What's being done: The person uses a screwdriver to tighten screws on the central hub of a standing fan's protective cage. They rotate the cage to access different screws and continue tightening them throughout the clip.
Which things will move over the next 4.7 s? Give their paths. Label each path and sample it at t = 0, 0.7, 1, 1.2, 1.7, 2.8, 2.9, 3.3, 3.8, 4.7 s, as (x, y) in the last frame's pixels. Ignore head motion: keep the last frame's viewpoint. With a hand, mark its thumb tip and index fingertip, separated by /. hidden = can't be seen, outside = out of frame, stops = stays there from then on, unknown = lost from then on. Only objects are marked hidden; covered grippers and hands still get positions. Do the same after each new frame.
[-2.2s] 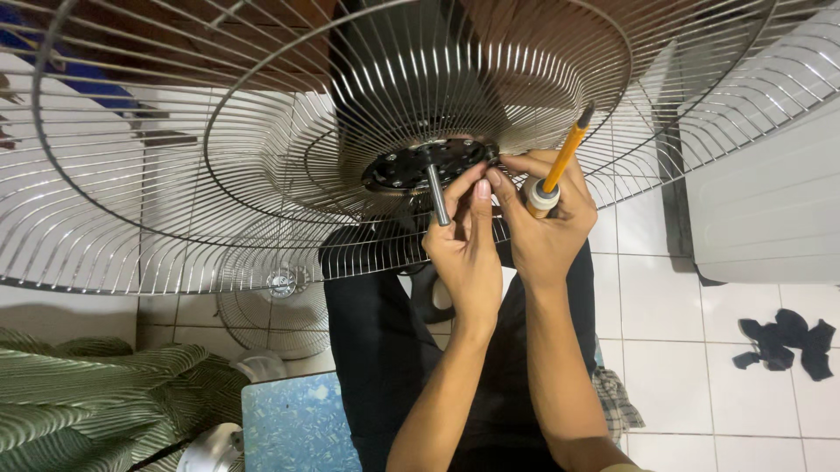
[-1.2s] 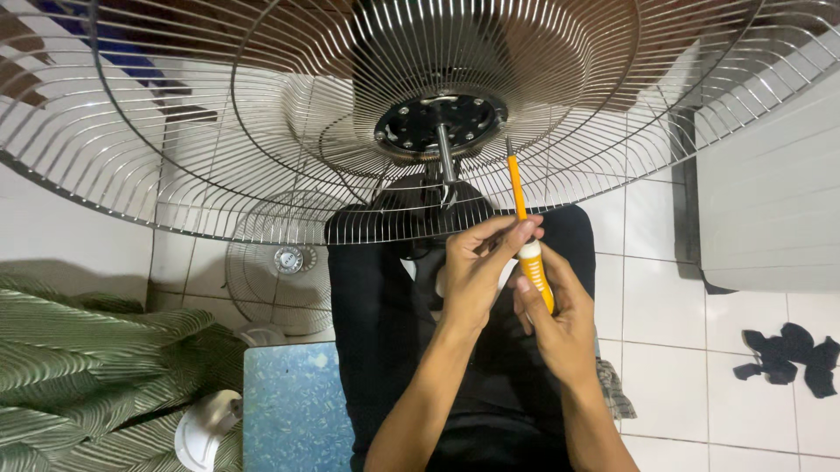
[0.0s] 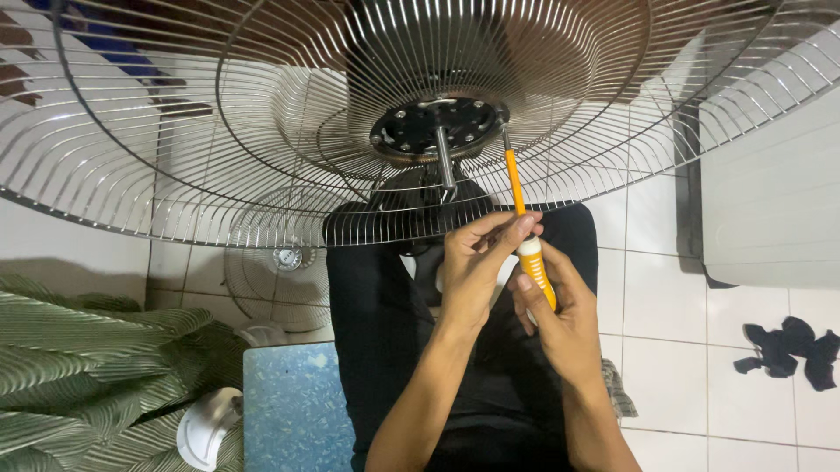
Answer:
orange and white screwdriver: (528, 239) (532, 240) (530, 239) (534, 239) (541, 241) (552, 224) (554, 225) (556, 221) (549, 220) (563, 214)
left hand: (525, 224)/(535, 215) (522, 227)/(549, 234) (523, 222)/(549, 225) (525, 222)/(549, 226) (535, 239)/(559, 231) (545, 231)/(561, 212) (545, 231)/(561, 215) (548, 234)/(569, 212) (543, 228)/(555, 214) (553, 223)/(565, 206)
right hand: (522, 279)/(524, 241) (548, 275)/(535, 267) (536, 300)/(537, 267) (532, 307)/(542, 273) (567, 290)/(544, 270) (586, 291)/(571, 246) (569, 297)/(600, 258) (591, 283)/(596, 266) (563, 299)/(584, 266) (584, 270)/(604, 259)

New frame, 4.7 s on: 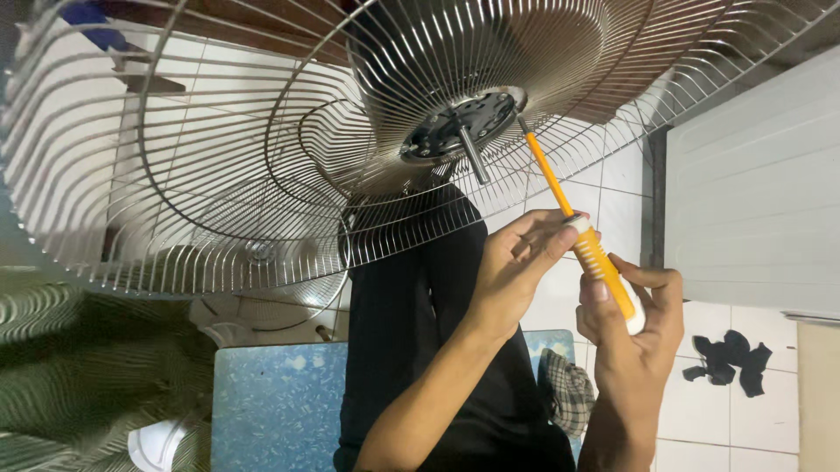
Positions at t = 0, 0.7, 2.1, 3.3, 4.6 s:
orange and white screwdriver: (577, 227) (578, 230) (593, 231) (568, 241) (599, 243)
left hand: (570, 237)/(579, 219) (570, 235)/(589, 224) (423, 249)/(406, 236) (421, 243)/(415, 236) (502, 142)/(518, 141)
right hand: (598, 285)/(616, 274) (615, 277)/(613, 278) (643, 273)/(629, 272) (607, 285)/(576, 279) (611, 291)/(609, 274)

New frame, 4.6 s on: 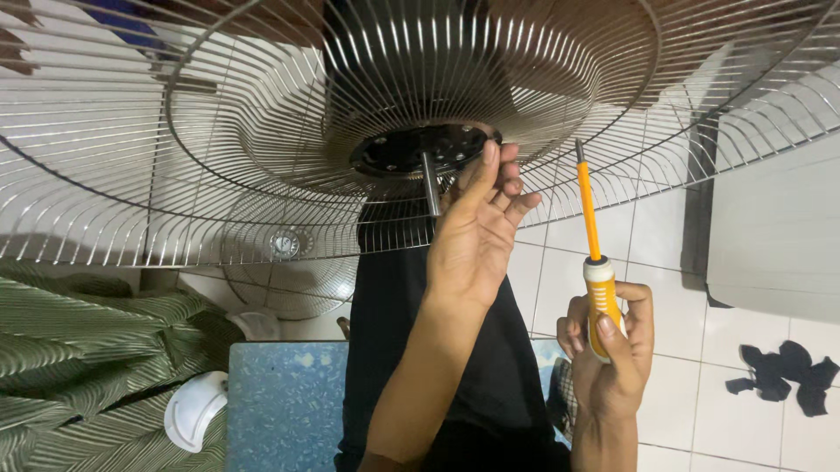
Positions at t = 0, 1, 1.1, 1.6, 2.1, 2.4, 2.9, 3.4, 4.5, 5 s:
orange and white screwdriver: (597, 262) (567, 260) (568, 260) (566, 261) (571, 261) (573, 261) (575, 264) (552, 254) (561, 232) (549, 246)
large wire fan cage with black hub: (425, 144) (447, 145) (447, 144) (449, 142) (454, 142) (457, 142) (454, 139) (452, 125) (445, 116) (453, 121)
left hand: (486, 155)/(506, 154) (325, 251)/(330, 229) (326, 243)/(344, 216) (325, 234)/(351, 218) (328, 233)/(349, 219) (330, 233)/(349, 218) (328, 234)/(348, 225) (329, 239)/(353, 236) (339, 243)/(350, 233) (339, 245)/(354, 234)
right hand: (605, 316)/(608, 295) (578, 313)/(601, 298) (578, 312)/(599, 298) (579, 315)/(601, 301) (582, 313)/(605, 303) (580, 313)/(606, 303) (585, 320)/(612, 313) (553, 310)/(596, 303) (581, 286)/(602, 285) (545, 305)/(588, 289)

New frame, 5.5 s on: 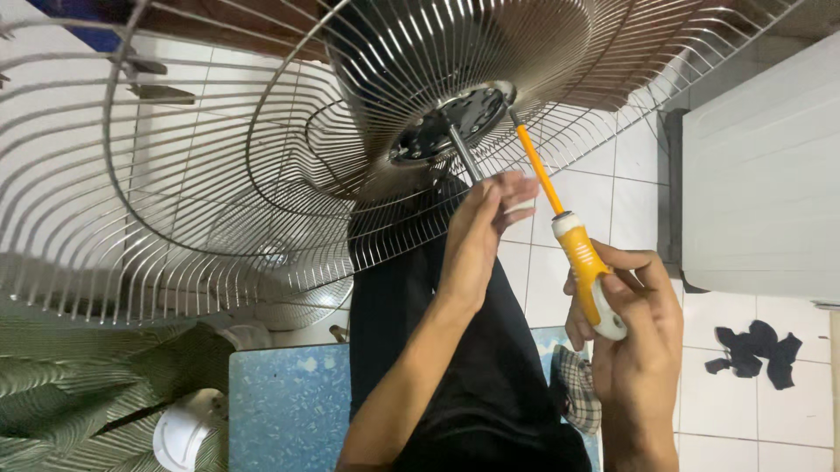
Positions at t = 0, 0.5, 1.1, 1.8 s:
orange and white screwdriver: (566, 223) (575, 207) (578, 210) (576, 214)
left hand: (491, 187)/(519, 180) (552, 167)/(577, 161) (557, 177)/(570, 156) (511, 118)/(521, 118)
right hand: (615, 279)/(595, 253) (658, 261)/(620, 238) (640, 247)/(609, 235) (584, 272)/(615, 251)

